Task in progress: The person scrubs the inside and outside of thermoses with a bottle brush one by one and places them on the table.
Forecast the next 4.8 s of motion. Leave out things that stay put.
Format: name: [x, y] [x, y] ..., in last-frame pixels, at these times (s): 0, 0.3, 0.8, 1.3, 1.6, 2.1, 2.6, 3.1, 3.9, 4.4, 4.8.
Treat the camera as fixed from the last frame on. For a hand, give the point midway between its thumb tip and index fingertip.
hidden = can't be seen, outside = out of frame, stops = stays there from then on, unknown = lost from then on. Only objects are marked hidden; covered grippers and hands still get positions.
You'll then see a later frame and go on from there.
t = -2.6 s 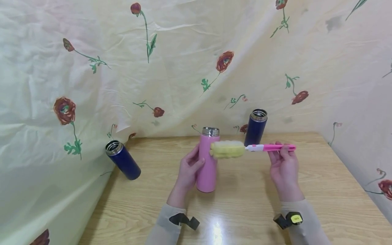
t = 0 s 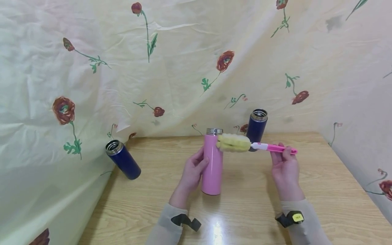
pink thermos: [213, 162] [211, 162] [211, 160] [208, 159] [204, 157] [207, 159] [211, 163] [209, 162] [210, 161] [208, 160] [207, 159]
bottle brush with pink handle and yellow sponge: hidden [255, 147] [256, 146] [248, 152] [242, 163] [245, 159] [253, 149] [255, 147] [255, 146] [249, 153] [244, 160]
left hand: [215, 152] [216, 153] [214, 152] [210, 149] [207, 147] [209, 149] [215, 155] [215, 154] [213, 152] [211, 151] [209, 150]

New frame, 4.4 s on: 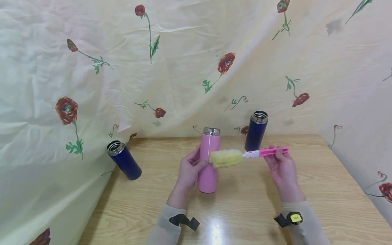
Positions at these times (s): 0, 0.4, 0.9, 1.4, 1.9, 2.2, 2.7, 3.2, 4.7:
bottle brush with pink handle and yellow sponge: [249, 154] [245, 162] [238, 171] [238, 171] [247, 160] [255, 149] [256, 149] [255, 150] [243, 166]
right hand: [283, 148] [277, 149] [268, 151] [268, 151] [281, 148] [292, 148] [293, 147] [293, 147] [275, 149]

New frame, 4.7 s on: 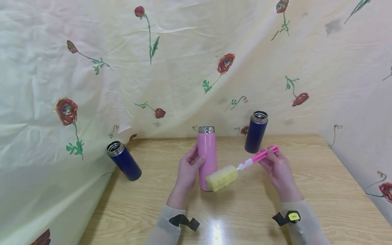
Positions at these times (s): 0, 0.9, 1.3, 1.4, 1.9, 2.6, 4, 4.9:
pink thermos: [208, 159] [212, 162] [212, 162] [213, 161] [212, 163] [210, 162] [214, 165] [211, 163]
bottle brush with pink handle and yellow sponge: [243, 165] [253, 151] [252, 150] [252, 150] [254, 149] [245, 163] [254, 151] [246, 164]
left hand: [209, 150] [217, 154] [215, 151] [215, 152] [216, 154] [213, 151] [219, 156] [212, 151]
right hand: [274, 149] [289, 147] [288, 146] [288, 146] [290, 147] [275, 149] [291, 146] [275, 150]

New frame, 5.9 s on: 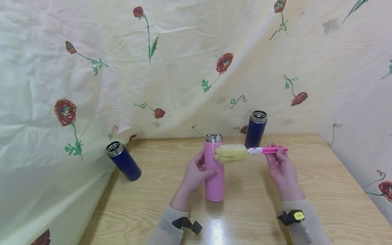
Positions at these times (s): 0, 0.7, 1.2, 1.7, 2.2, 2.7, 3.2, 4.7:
pink thermos: [214, 168] [214, 167] [214, 166] [212, 164] [209, 162] [206, 160] [206, 162] [197, 147]
bottle brush with pink handle and yellow sponge: [252, 150] [254, 150] [254, 150] [250, 156] [244, 168] [257, 146] [265, 128] [239, 169]
left hand: [219, 157] [218, 157] [218, 157] [215, 153] [210, 150] [208, 151] [211, 155] [195, 139]
right hand: [287, 148] [288, 147] [288, 148] [283, 149] [272, 150] [295, 135] [311, 122] [272, 154]

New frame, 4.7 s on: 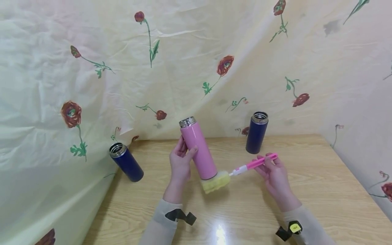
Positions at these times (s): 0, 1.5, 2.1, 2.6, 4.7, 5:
pink thermos: [198, 148] [146, 167] stops
bottle brush with pink handle and yellow sponge: [240, 170] [248, 166] [253, 164] [256, 158] [308, 99] [300, 94]
left hand: [196, 140] [147, 162] [142, 160] [136, 149] [258, 128] [262, 127]
right hand: [272, 155] [282, 154] [288, 153] [294, 148] [360, 79] [340, 69]

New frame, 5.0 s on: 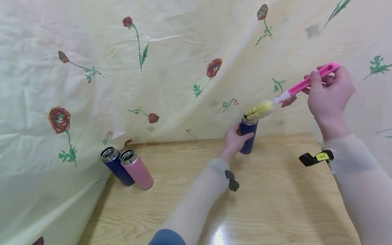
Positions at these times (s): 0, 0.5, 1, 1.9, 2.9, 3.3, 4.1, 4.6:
bottle brush with pink handle and yellow sponge: [286, 95] [272, 93] [265, 96] [250, 124] [242, 134] [230, 146] [238, 154] [248, 152]
dark blue thermos: [247, 135] [247, 134] [248, 134] [247, 134] [234, 146] [220, 157] [220, 166] [218, 165]
left hand: [253, 127] [253, 128] [253, 128] [254, 128] [241, 142] [226, 155] [225, 166] [223, 166]
right hand: [321, 71] [293, 67] [279, 73] [260, 107] [257, 116] [252, 132] [266, 135] [281, 134]

